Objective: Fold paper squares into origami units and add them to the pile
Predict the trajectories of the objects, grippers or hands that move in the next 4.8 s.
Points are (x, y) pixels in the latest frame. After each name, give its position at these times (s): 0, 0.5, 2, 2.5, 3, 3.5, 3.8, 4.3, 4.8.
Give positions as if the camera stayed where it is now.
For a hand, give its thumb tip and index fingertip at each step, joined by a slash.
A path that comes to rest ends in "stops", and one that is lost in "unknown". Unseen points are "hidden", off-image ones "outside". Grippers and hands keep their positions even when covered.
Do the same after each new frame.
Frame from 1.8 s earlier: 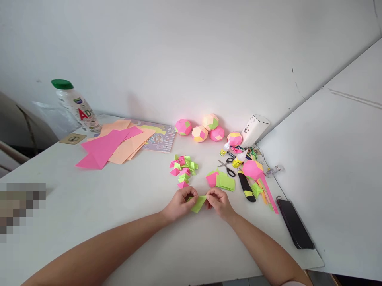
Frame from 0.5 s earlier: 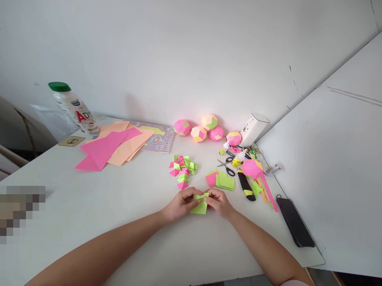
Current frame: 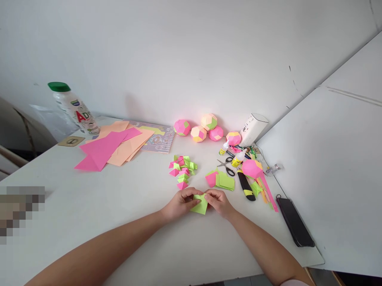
green paper square: (201, 204) (201, 202) (203, 197) stops
left hand: (200, 200)/(203, 195) (200, 199)/(202, 194) (198, 201)/(203, 193) (198, 200)/(203, 190) (200, 199)/(204, 193) (201, 199)/(205, 201) (202, 200)/(207, 200) (201, 200)/(206, 202) (201, 200)/(204, 204)
right hand: (205, 195)/(206, 203) (206, 194)/(204, 191) (204, 198)/(206, 200) (203, 199)/(205, 200) (204, 198)/(206, 200) (205, 197)/(205, 191) (206, 196)/(204, 193) (207, 195)/(207, 196) (208, 194)/(208, 196)

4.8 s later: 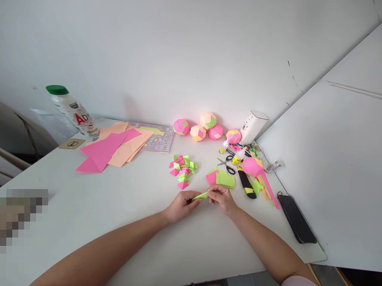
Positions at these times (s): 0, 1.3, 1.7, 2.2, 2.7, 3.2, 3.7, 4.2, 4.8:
left hand: (202, 199)/(204, 203) (201, 198)/(199, 205) (199, 196)/(200, 200) (198, 196)/(197, 200) (197, 194)/(195, 197) (196, 189)/(195, 192) (200, 197)/(197, 201) stops
right hand: (209, 192)/(208, 194) (205, 198)/(205, 198) (205, 196)/(205, 197) (204, 199)/(204, 199) (204, 197)/(203, 197) (205, 195)/(204, 196) (203, 199)/(202, 199) (204, 202)/(204, 203) (205, 200)/(206, 201)

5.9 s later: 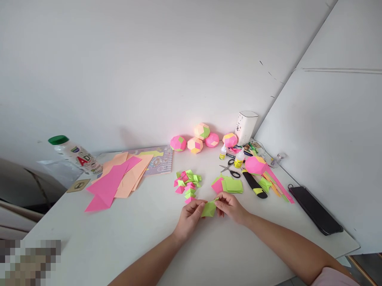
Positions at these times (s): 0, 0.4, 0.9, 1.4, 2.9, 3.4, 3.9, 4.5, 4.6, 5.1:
left hand: (205, 204)/(208, 204) (206, 206)/(208, 205) (211, 215)/(216, 207) (209, 210)/(212, 204) (209, 210)/(214, 206) (210, 210)/(213, 205) (210, 210)/(214, 207) (211, 212)/(212, 212) (212, 212)/(212, 211) (210, 209)/(209, 205)
right hand: (216, 202)/(217, 204) (216, 201)/(219, 206) (214, 208)/(222, 213) (212, 215)/(219, 216) (214, 207)/(216, 203) (213, 207)/(214, 206) (213, 207)/(213, 208) (213, 210)/(211, 209) (213, 209)/(210, 209) (213, 208)/(210, 206)

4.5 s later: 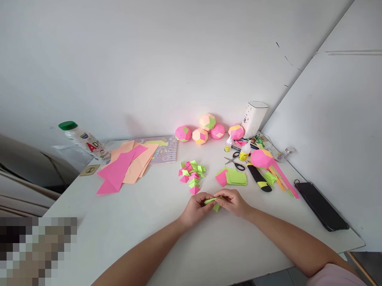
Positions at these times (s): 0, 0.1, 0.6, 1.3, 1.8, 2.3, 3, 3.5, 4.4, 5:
left hand: (215, 202)/(216, 202) (215, 202)/(215, 201) (214, 200)/(213, 196) (214, 200)/(213, 197) (215, 199)/(212, 201) (214, 198)/(211, 201) (211, 199)/(208, 202) (205, 192)/(205, 195) (209, 195)/(205, 198) (208, 192)/(205, 196)
right hand: (217, 200)/(215, 199) (217, 200)/(214, 199) (217, 199)/(213, 196) (218, 199)/(216, 200) (217, 200)/(216, 201) (218, 199)/(216, 201) (217, 199)/(216, 201) (218, 197)/(216, 199) (223, 192)/(225, 194) (219, 195)/(221, 199)

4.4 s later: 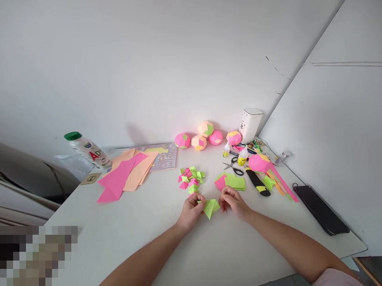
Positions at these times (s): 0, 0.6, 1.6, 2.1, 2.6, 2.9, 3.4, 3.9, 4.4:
left hand: (207, 201)/(204, 204) (206, 197)/(204, 202) (207, 199)/(207, 196) (211, 206)/(213, 197) (212, 208)/(214, 199) (212, 207)/(214, 199) (212, 207)/(214, 201) (213, 207)/(214, 200) (212, 205)/(212, 203)
right hand: (221, 197)/(223, 199) (217, 200)/(220, 204) (217, 203)/(216, 199) (216, 204)/(213, 203) (216, 205)/(213, 203) (215, 206)/(213, 204) (216, 206)/(213, 204) (215, 206)/(212, 204) (215, 209)/(212, 204)

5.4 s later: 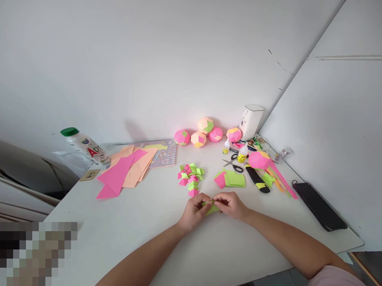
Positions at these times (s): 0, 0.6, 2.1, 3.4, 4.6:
right hand: (215, 203)/(213, 205) (215, 203)/(212, 205) (215, 204)/(214, 208) (217, 208)/(223, 210) (216, 198)/(214, 200)

